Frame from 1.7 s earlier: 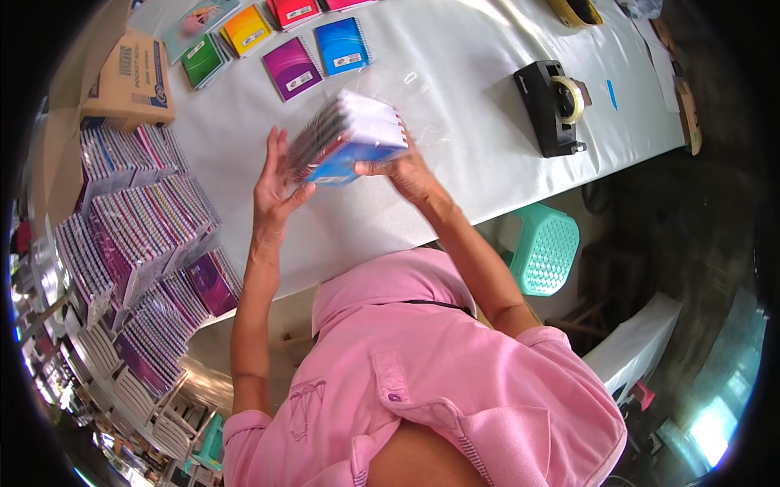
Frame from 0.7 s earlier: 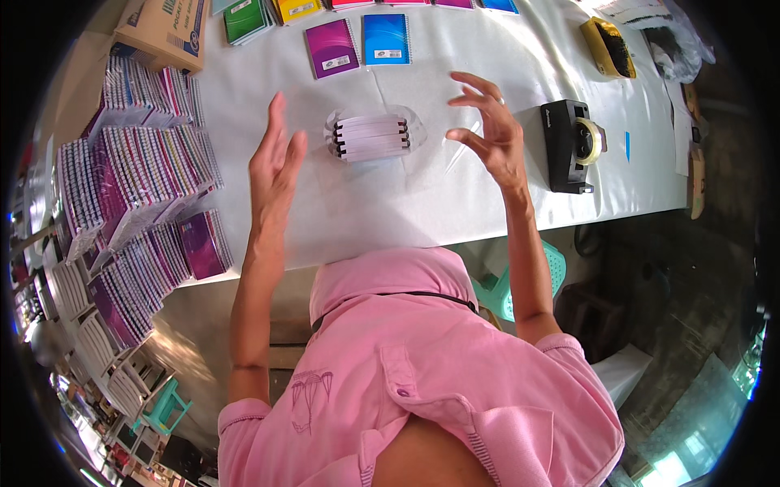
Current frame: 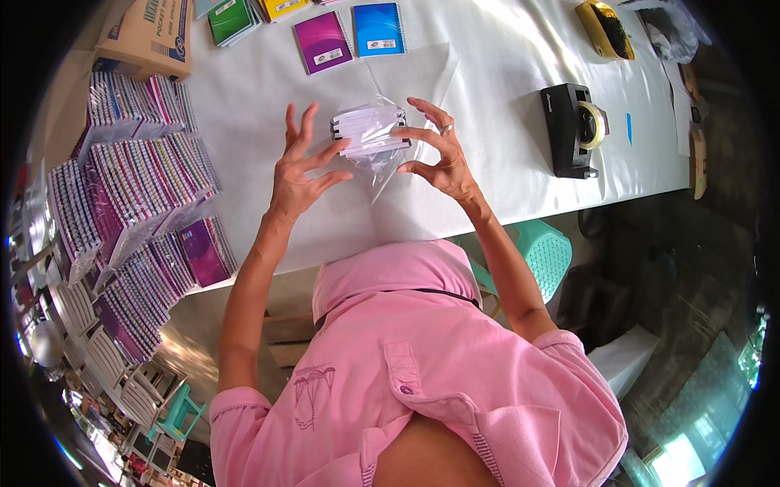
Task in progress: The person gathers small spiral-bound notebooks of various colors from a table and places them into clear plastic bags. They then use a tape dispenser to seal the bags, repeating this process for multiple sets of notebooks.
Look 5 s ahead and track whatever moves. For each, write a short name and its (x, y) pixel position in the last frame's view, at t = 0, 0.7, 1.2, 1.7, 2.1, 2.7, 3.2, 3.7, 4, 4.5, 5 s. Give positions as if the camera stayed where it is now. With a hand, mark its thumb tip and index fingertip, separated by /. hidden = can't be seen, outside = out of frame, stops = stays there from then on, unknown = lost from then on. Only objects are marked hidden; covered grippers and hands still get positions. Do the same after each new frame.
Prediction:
left hand: (349, 180)/(350, 145) (343, 168)/(331, 128) (349, 171)/(343, 136) (353, 159)/(361, 133) (353, 140)/(361, 120) (363, 138)/(363, 104) (358, 180)/(364, 146) (364, 166)/(372, 139) (367, 159)/(373, 141) (363, 133)/(360, 97) (355, 154)/(366, 121)
right hand: (397, 175)/(395, 138) (389, 170)/(383, 135) (365, 187)/(367, 164) (383, 163)/(383, 135) (381, 140)/(386, 120) (399, 173)/(405, 120) (388, 167)/(390, 144) (382, 168)/(391, 148) (389, 166)/(394, 144) (383, 137)/(394, 120) (380, 134)/(376, 128)

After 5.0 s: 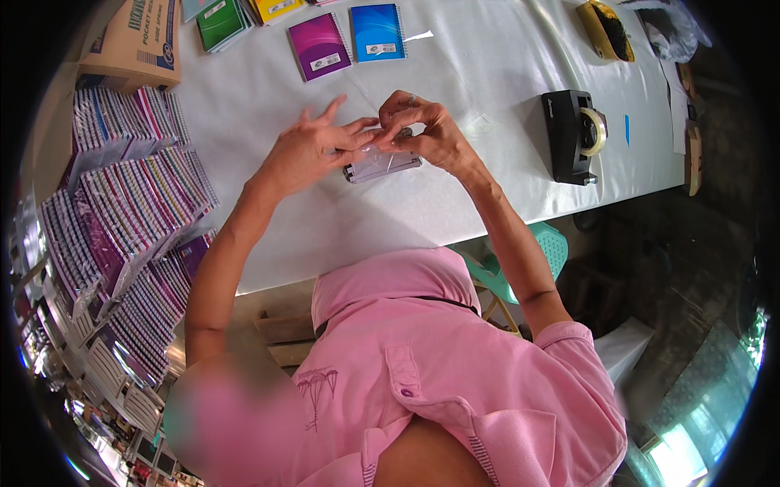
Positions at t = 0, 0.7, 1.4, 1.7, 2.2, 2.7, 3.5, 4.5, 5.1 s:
clear plastic wrapping sheet: hidden hidden hidden hidden hidden hidden (356, 128) (407, 147) (416, 132)
left hand: (356, 167)/(367, 132) (330, 181)/(367, 139) (333, 175)/(370, 136) (349, 177)/(380, 139) (380, 168)/(386, 121) (371, 151)/(370, 113) (360, 178)/(359, 154) (304, 219)/(300, 189) (393, 170)/(407, 141)
right hand: (382, 147)/(379, 142) (593, 167)/(591, 165) (593, 197)/(600, 199) (455, 166)/(446, 173) (384, 177)/(385, 191) (408, 170)/(424, 146) (248, 279)/(250, 250) (424, 167)/(423, 139) (418, 156)/(419, 132)

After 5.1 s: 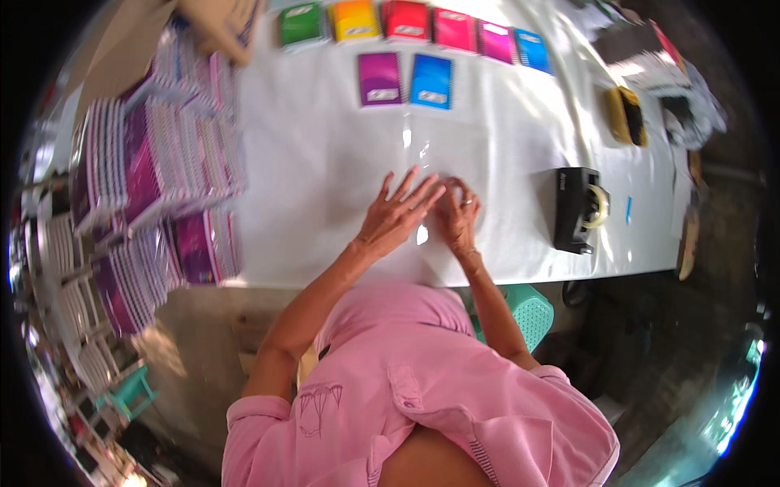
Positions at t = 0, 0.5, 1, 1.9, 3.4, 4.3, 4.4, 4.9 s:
clear plastic wrapping sheet: (439, 183) (426, 193) (431, 194) (395, 215) stops
stack of assorted small spiral notebooks: hidden hidden hidden (386, 119) (327, 104) (306, 107) (304, 111) (320, 99)
small purple spiral notebook: (495, 41) (495, 41) (510, 60) (386, 121) hidden hidden hidden hidden
small pink spiral notebook: (455, 30) (455, 30) (455, 30) (438, 65) hidden hidden hidden hidden
small red spiral notebook: (407, 21) (407, 21) (407, 21) (407, 21) (353, 132) hidden hidden hidden
small yellow spiral notebook: (353, 19) (353, 19) (353, 19) (353, 19) (325, 93) hidden hidden hidden
small green spiral notebook: (301, 24) (301, 24) (301, 24) (301, 24) (301, 24) (309, 112) (306, 116) hidden
small green spiral notebook: hidden hidden hidden hidden hidden (303, 34) (303, 36) (322, 102)
left hand: (414, 211)/(434, 188) (433, 210)/(456, 192) (446, 189)/(453, 161) (356, 98)/(386, 104) (305, 98)/(316, 94) (288, 108)/(295, 96) (288, 112)/(293, 101) (292, 97)/(309, 89)
right hand: (437, 205)/(444, 183) (492, 55)/(510, 61) (517, 75)/(517, 77) (447, 42)/(438, 35) (331, 67)/(346, 64) (308, 30)/(304, 13) (310, 34)/(319, 13) (328, 59)/(340, 46)

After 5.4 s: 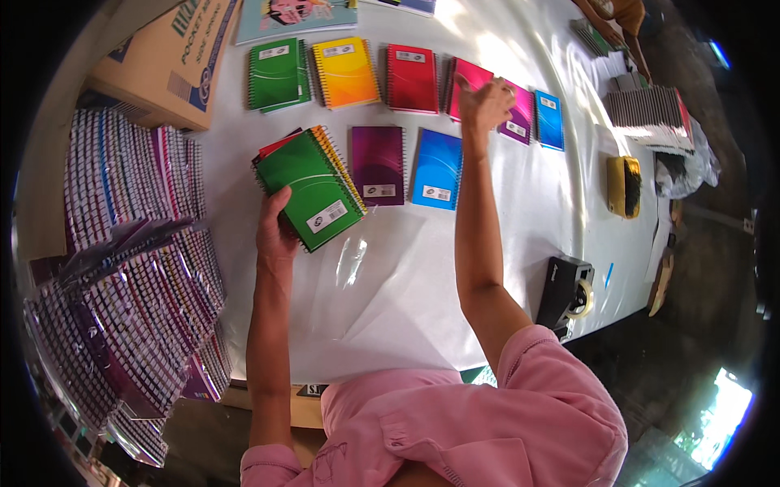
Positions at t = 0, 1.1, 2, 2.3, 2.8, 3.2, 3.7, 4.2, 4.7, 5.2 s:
stack of assorted small spiral notebooks: (310, 187) (337, 206) (340, 202) (352, 208) (331, 195) (363, 226) (375, 229) (403, 299) (359, 325) (366, 298)
small pink spiral notebook: (470, 91) (336, 208) (336, 201) (313, 195) hidden hidden hidden hidden hidden hidden
small red spiral notebook: (412, 78) (412, 78) (386, 242) (359, 201) (339, 187) (379, 199) (391, 198) (411, 239) hidden hidden
small green spiral notebook: (275, 73) (275, 73) (275, 73) (279, 72) (316, 98) (355, 239) (369, 241) (377, 291) hidden hidden
small blue spiral notebook: (550, 119) (550, 119) (550, 119) (550, 119) (550, 119) (550, 119) (561, 106) (421, 308) hidden hidden
left hand: (285, 189)/(295, 167) (297, 202)/(319, 182) (310, 195)/(336, 171) (303, 214)/(327, 188) (290, 203)/(305, 174) (312, 219)/(352, 208) (326, 223)/(359, 206) (353, 302)/(382, 248) (352, 363)/(326, 265) (351, 321)/(336, 248)
right hand: (453, 79)/(494, 82) (374, 64)/(368, 59) (378, 219)/(342, 223) (291, 71)/(253, 82) (330, 107)/(277, 126) (495, 84)/(506, 68) (573, 113)/(576, 108) (439, 288)/(453, 229) (361, 348)/(383, 291) (350, 331)/(381, 272)

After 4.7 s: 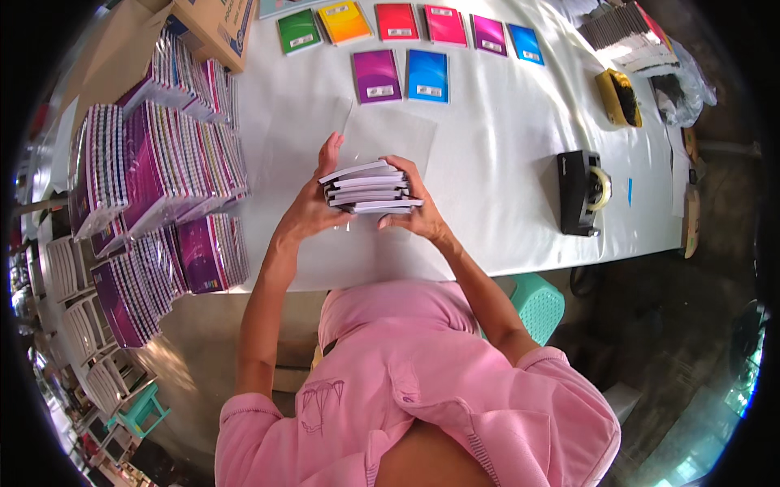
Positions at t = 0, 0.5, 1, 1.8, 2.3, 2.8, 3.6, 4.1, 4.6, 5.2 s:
clear plastic wrapping sheet: (384, 164) (384, 164) (384, 164) (390, 179) (394, 186) (394, 186) (405, 185) (389, 176) stops
stack of assorted small spiral notebooks: (369, 189) (376, 171) (379, 172) (380, 167) (388, 173) (387, 178) stops
left hand: (362, 221)/(337, 134) (363, 191)/(345, 123) (363, 198)/(353, 140) (349, 206)/(347, 176) (364, 179)/(354, 162) (370, 190)/(360, 172) (367, 191)/(350, 174) (386, 178)/(358, 152) (382, 182)/(351, 153) (374, 183)/(353, 154)
right hand: (376, 224)/(390, 158) (364, 211)/(388, 151) (374, 202)/(400, 151) (378, 175)/(387, 164) (401, 172)/(410, 169) (414, 176)/(410, 169) (460, 201)/(474, 200) (384, 211)/(415, 189) (493, 201)/(502, 193) (417, 137)/(421, 107)

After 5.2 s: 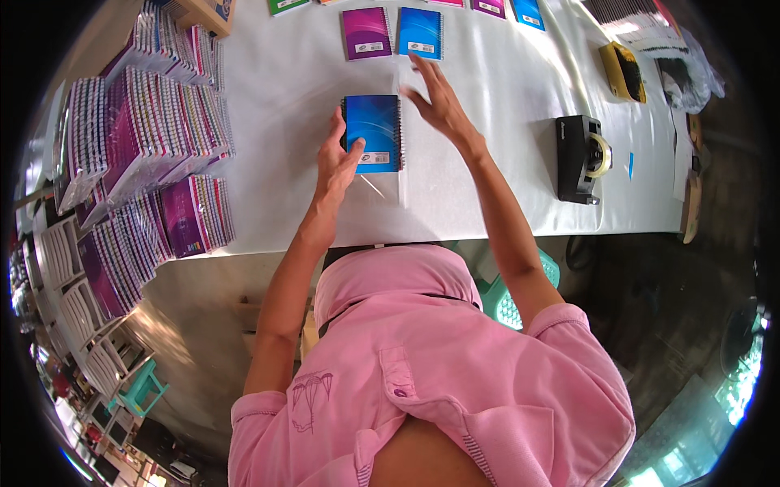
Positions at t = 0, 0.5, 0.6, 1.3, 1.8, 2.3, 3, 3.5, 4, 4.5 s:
left hand: (362, 138)/(340, 110) (344, 145)/(315, 119) (316, 168)/(280, 148) (364, 216)/(390, 191) (332, 126)/(295, 103) (352, 135)/(334, 122) (337, 146)/(328, 141) (358, 129)/(385, 121) (374, 132)/(397, 126) (374, 129)/(400, 111)
right hand: (407, 91)/(411, 61) (397, 148)/(375, 142) (397, 149)/(376, 141) (351, 153)/(362, 150) (360, 154)/(366, 154) (360, 158)/(367, 154) (364, 168)/(375, 161) (368, 173)/(375, 168) (398, 161)/(377, 153) (397, 162)/(381, 158)

